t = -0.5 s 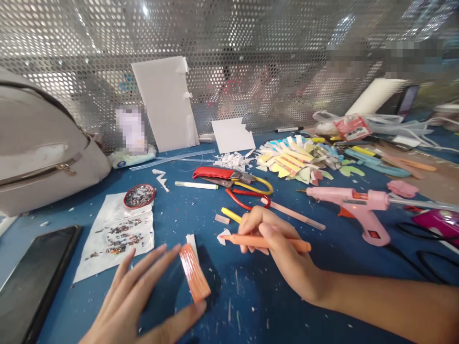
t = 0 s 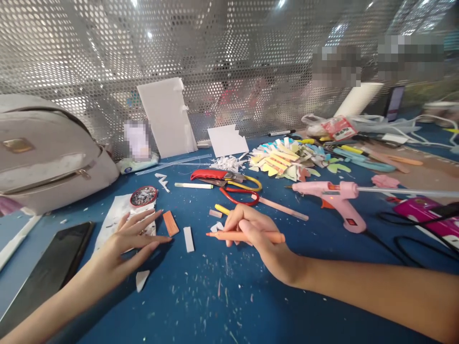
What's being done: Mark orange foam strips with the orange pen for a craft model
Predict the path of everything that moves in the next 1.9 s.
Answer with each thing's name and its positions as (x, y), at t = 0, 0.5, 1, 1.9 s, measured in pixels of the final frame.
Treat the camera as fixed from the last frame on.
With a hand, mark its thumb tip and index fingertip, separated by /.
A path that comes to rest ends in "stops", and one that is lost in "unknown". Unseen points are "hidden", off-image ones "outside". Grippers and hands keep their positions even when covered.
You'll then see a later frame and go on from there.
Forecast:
white foam strip: (189, 239) (189, 236) (198, 244) (201, 269)
left hand: (155, 242)/(169, 237) (193, 248)/(194, 231) (186, 237)/(197, 237) (197, 266)/(208, 271)
right hand: (237, 218)/(229, 237) (236, 224)/(229, 239) (234, 224)/(227, 239) (231, 218)/(217, 227)

